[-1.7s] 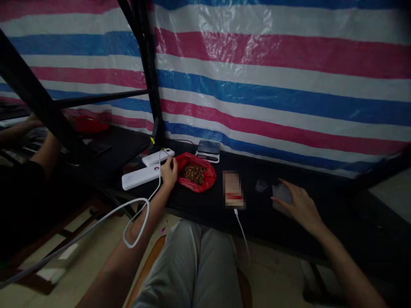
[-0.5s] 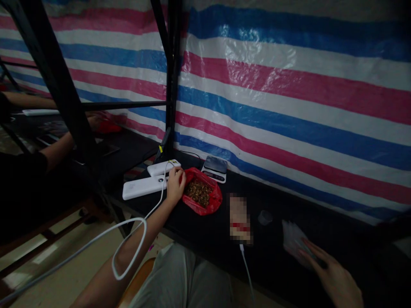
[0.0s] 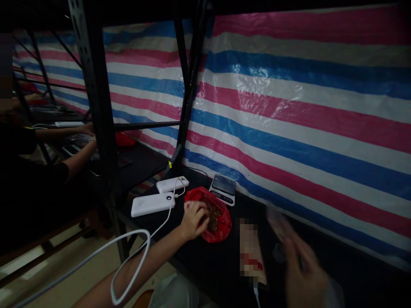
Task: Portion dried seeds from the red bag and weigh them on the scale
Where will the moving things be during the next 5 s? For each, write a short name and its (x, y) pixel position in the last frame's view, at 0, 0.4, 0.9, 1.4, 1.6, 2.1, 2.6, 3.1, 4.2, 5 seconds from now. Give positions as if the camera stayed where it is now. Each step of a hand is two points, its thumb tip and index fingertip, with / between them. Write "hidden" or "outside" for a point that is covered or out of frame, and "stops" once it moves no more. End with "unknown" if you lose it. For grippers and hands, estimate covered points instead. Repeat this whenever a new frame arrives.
small clear zip bag: (279, 222) (193, 187) (189, 190) (192, 192) (194, 190) (199, 192) (199, 189) (200, 190) (199, 188) (199, 191)
left hand: (206, 218)/(208, 215) (200, 198)/(201, 195) (197, 197)/(199, 198) (198, 199)/(200, 199) (199, 198)/(201, 198) (201, 199)/(202, 201) (201, 198)/(201, 199) stops
right hand: (263, 237)/(262, 219) (202, 194)/(200, 189) (200, 197)/(198, 196) (200, 200)/(197, 197) (202, 199)/(199, 196) (204, 197)/(202, 197) (204, 196)/(203, 196) (205, 197)/(203, 196) (204, 199)/(200, 196) (204, 200)/(201, 198)

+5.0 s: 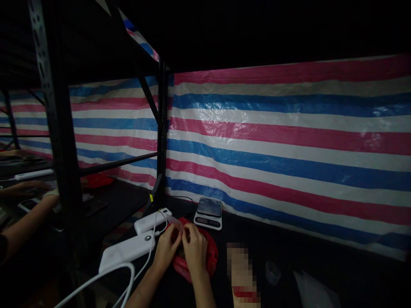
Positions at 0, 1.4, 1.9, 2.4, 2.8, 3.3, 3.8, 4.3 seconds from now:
small clear zip bag: (174, 222) hidden (171, 228) (182, 233) (181, 233) (181, 232) (184, 234) (179, 228)

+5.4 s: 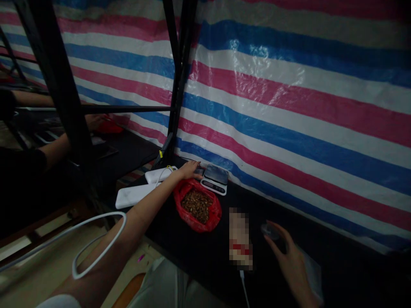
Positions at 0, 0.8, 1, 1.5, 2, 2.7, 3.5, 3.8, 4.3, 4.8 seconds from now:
small clear plastic cup: (270, 231) (201, 197) (200, 198) (196, 203) (216, 203) (226, 193) (227, 192) (225, 190) (232, 186) (215, 168)
small clear zip bag: (198, 170) (188, 175) (188, 175) (188, 175) (193, 175) (195, 177) (195, 176) (196, 172) (197, 170) (204, 170)
left hand: (203, 176)/(202, 163) (184, 202)/(182, 202) (186, 202)/(190, 205) (182, 199)/(182, 205) (197, 173)/(195, 165) (198, 187)/(199, 174) (200, 183)/(198, 174) (201, 176)/(198, 170) (201, 174)/(199, 167) (205, 174)/(205, 169)
right hand: (267, 235)/(270, 223) (207, 200)/(201, 197) (205, 202)/(198, 199) (195, 206)/(193, 196) (217, 209)/(216, 198) (225, 196)/(225, 190) (224, 195)/(226, 191) (221, 193)/(224, 190) (229, 189)/(231, 183) (213, 172)/(215, 166)

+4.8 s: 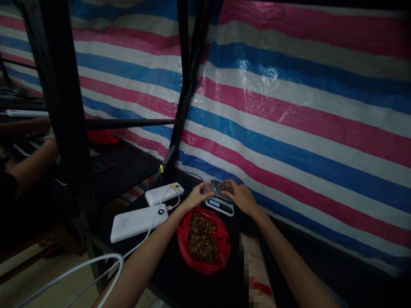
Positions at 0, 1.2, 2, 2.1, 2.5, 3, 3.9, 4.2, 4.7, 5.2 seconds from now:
small clear plastic cup: (225, 187) (254, 204) (260, 232) (261, 236) (264, 235) (264, 237) (223, 223) (208, 219) (202, 227) (198, 231)
small clear zip bag: (211, 188) (225, 190) (222, 192) stops
left hand: (214, 194)/(213, 187) (228, 191)/(225, 185) (207, 184)/(208, 189) (200, 185)/(201, 192) (200, 186)/(199, 195) (201, 188)/(200, 196) (204, 193)/(201, 200) (203, 198)/(195, 202) (202, 198)/(196, 206) (204, 188)/(194, 198)
right hand: (222, 192)/(224, 184) (252, 208)/(253, 200) (261, 236)/(260, 228) (262, 239)/(262, 230) (263, 239)/(265, 232) (264, 242)/(263, 232) (227, 228)/(222, 215) (214, 219)/(206, 213) (208, 223)/(200, 220) (200, 233)/(196, 225)

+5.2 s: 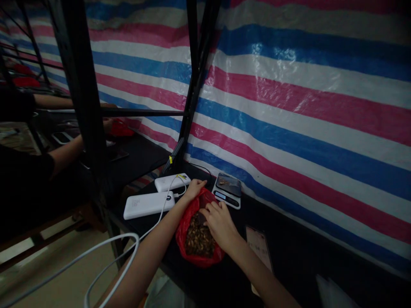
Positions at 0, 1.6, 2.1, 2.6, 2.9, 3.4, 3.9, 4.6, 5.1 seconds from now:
small clear plastic cup: (202, 218) (244, 209) (256, 205) (262, 205) (256, 206) (256, 207) (270, 209) (261, 209) (263, 209)
small clear zip bag: (229, 184) (234, 184) (237, 187) (244, 201) (238, 204) (241, 203) (234, 182) (229, 184) (229, 184)
left hand: (209, 179)/(200, 188) (237, 186)/(235, 178) (245, 193)/(243, 188) (250, 213)/(254, 201) (248, 214)/(248, 204) (250, 214)/(254, 206) (240, 185)/(242, 179) (215, 176)/(217, 182) (217, 217)/(212, 214)
right hand: (204, 220)/(200, 213) (244, 214)/(242, 204) (256, 209)/(257, 201) (263, 211)/(265, 201) (261, 213)/(256, 199) (266, 216)/(257, 201) (269, 213)/(271, 205) (261, 215)/(262, 206) (261, 213)/(265, 206)

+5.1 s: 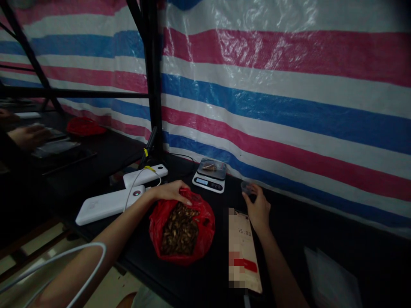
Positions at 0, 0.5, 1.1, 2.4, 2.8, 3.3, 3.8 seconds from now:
small clear plastic cup: (247, 188) (224, 189) (189, 225) (185, 219) (207, 199) (239, 185) (248, 180)
red plastic bag of dried seeds: (182, 227) (184, 221) (182, 213) (181, 216) (182, 220) stops
left hand: (191, 205)/(189, 202) (195, 198)/(188, 196) (189, 189)/(187, 190) (194, 185)/(197, 192) (194, 190)/(198, 196) (196, 166)/(195, 169) (224, 172)/(225, 164)
right hand: (245, 192)/(249, 185) (223, 197)/(226, 184) (190, 231)/(189, 215) (184, 224)/(183, 210) (208, 204)/(208, 190) (240, 190)/(245, 179) (247, 186)/(250, 178)

